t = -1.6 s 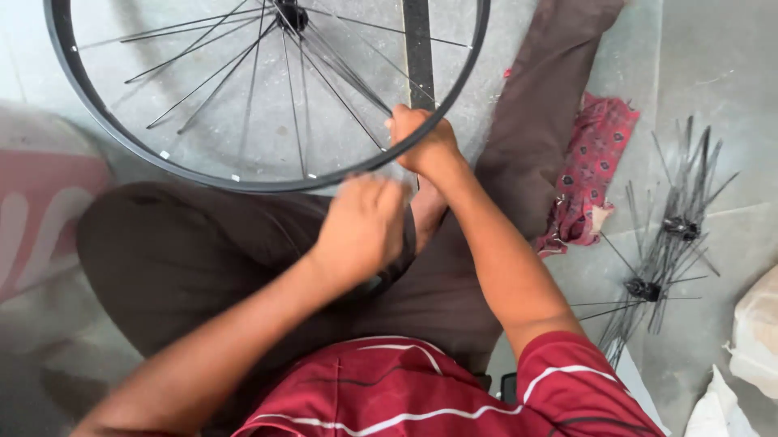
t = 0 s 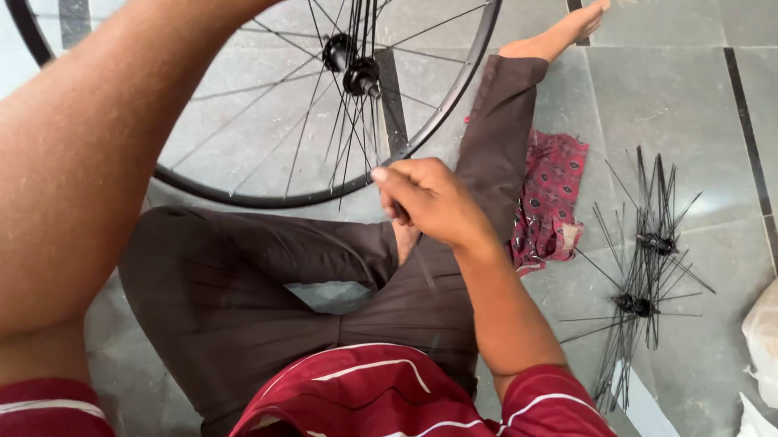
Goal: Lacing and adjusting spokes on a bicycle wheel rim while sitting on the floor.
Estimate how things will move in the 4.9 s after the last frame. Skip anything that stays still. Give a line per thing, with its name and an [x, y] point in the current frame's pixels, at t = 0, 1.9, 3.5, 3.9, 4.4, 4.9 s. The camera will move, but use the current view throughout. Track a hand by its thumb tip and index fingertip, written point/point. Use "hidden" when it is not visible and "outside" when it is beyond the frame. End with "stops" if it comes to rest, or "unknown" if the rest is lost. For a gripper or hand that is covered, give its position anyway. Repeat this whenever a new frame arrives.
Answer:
black spoked bicycle wheel: [328, 63] [285, 133] [285, 146] [286, 148] [288, 146] [279, 127]
left hand: [276, 34]/[280, 23] [275, 203]/[292, 174] [309, 117]/[302, 123] [310, 127]/[316, 140] [307, 119]/[320, 130] [290, 127]/[293, 151]
right hand: [375, 183]/[388, 205] [325, 198]/[344, 214] [327, 122]/[343, 130] [322, 124]/[341, 123] [334, 127]/[347, 132] [329, 131]/[338, 135]

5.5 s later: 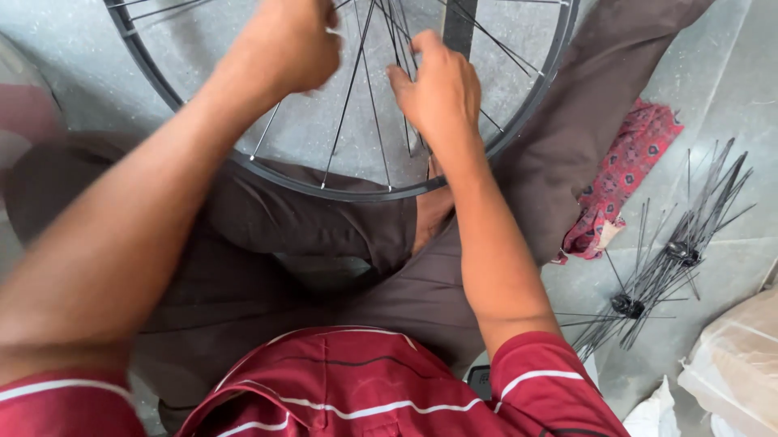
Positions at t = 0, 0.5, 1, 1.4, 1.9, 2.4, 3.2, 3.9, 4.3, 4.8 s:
black spoked bicycle wheel: [346, 36] [350, 29] [336, 28] [335, 44] [336, 23] [349, 3] [326, 61] [331, 103] [413, 93] [398, 92]
left hand: [326, 37]/[329, 21] [382, 35]/[393, 20] [408, 41]/[405, 47] [407, 25]/[391, 55] [410, 1]/[395, 41] [408, 36]/[395, 62] [435, 107]/[442, 113] [442, 107]/[446, 116] [443, 102]/[446, 102] [459, 115]/[458, 107]
right hand: [395, 64]/[416, 53] [410, 49]/[408, 60] [430, 31]/[426, 42] [396, 9]/[391, 28] [472, 112]/[479, 124] [384, 153]/[423, 91] [408, 211]/[398, 222] [427, 197]/[418, 170] [555, 196]/[551, 183] [633, 156]/[628, 164]

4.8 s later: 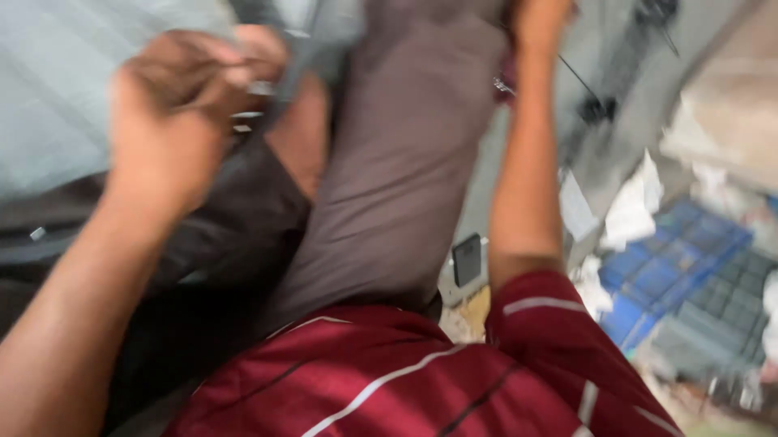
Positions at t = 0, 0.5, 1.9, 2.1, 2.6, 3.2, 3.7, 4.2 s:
black spoked bicycle wheel: [109, 85] [75, 110] [47, 96] [45, 93] [46, 87] [87, 43] [124, 40] [107, 28]
left hand: [244, 73]/[236, 61] [260, 93]/[246, 56] [235, 82]/[220, 46] [234, 81]/[222, 45] [257, 71]/[236, 40] [295, 87]/[294, 89] [296, 93]/[264, 72] [284, 97]/[286, 100]
right hand: [548, 3]/[546, 16] [353, 150]/[354, 135] [306, 106]/[323, 95] [304, 105]/[317, 96] [304, 100]/[314, 87] [318, 99]/[323, 94] [315, 107]/[320, 107] [555, 65]/[555, 57]

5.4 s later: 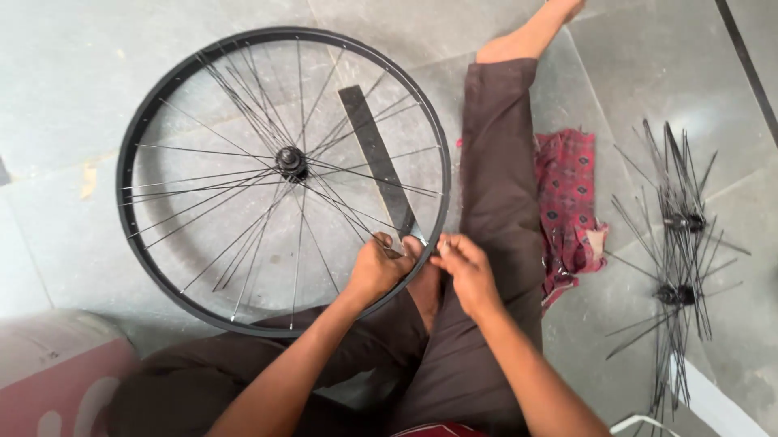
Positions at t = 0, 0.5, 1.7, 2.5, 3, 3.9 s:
black spoked bicycle wheel: [287, 172] [291, 171] [301, 234] [310, 243] stops
left hand: [414, 251]/[400, 257] [417, 249]/[399, 247] [386, 252]/[378, 249] [393, 256]/[377, 240] [389, 256]/[378, 240] [379, 265]/[368, 243]
right hand: [445, 246]/[438, 245] [452, 251]/[447, 252] [403, 283]/[403, 278] [411, 276]/[407, 271] [403, 277]/[400, 270] [396, 279]/[393, 277]

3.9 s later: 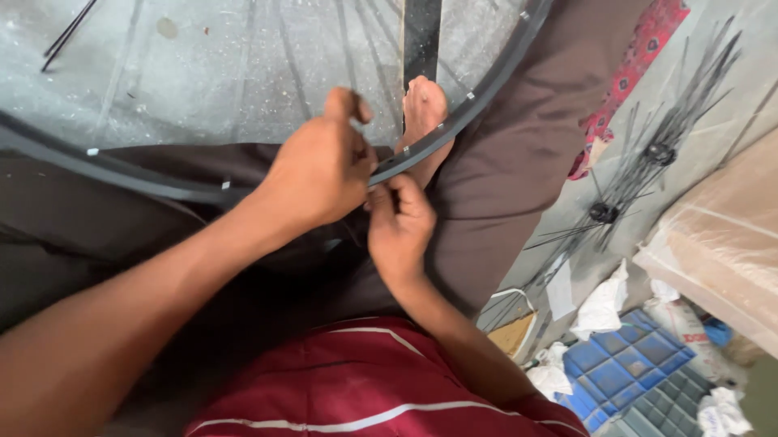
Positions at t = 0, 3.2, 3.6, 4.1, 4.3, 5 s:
black spoked bicycle wheel: [249, 61] outside outside outside outside outside
left hand: [363, 161]/[356, 114] [354, 164]/[343, 126] [350, 166]/[343, 129] [358, 172]/[343, 118] [355, 178]/[354, 158] [364, 192]/[364, 171]
right hand: [377, 183]/[373, 178] outside outside [367, 216]/[372, 210] [361, 199]/[358, 192] [370, 203]/[374, 203]

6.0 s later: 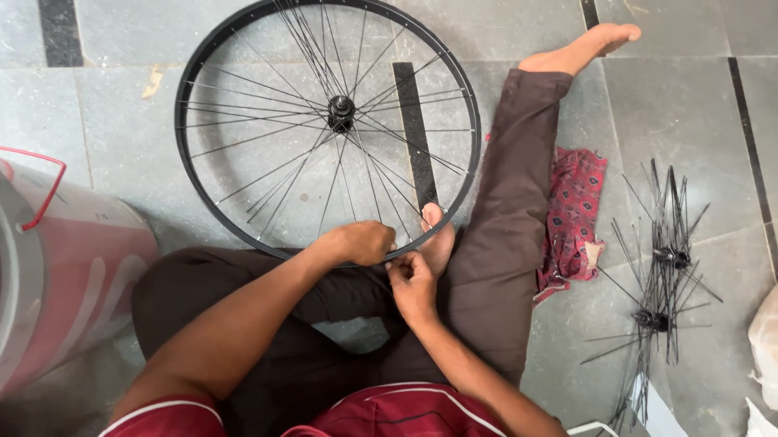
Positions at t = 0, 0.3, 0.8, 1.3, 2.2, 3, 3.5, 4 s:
black spoked bicycle wheel: [334, 121] [336, 129] [321, 118] [321, 108] [321, 108] [321, 117] [317, 116] [315, 113]
left hand: [395, 247]/[384, 248] [400, 266]/[388, 253] [295, 252]/[291, 243] [369, 179]/[367, 165] [343, 199]/[349, 187] [333, 143]/[345, 150] [342, 156]/[351, 161] [347, 158]/[355, 162]
right hand: [391, 261]/[394, 262] [418, 257]/[427, 230] [349, 250]/[364, 245] [403, 121]/[408, 103] [402, 127]/[410, 106] [366, 145]/[379, 155] [350, 144]/[346, 130] unknown

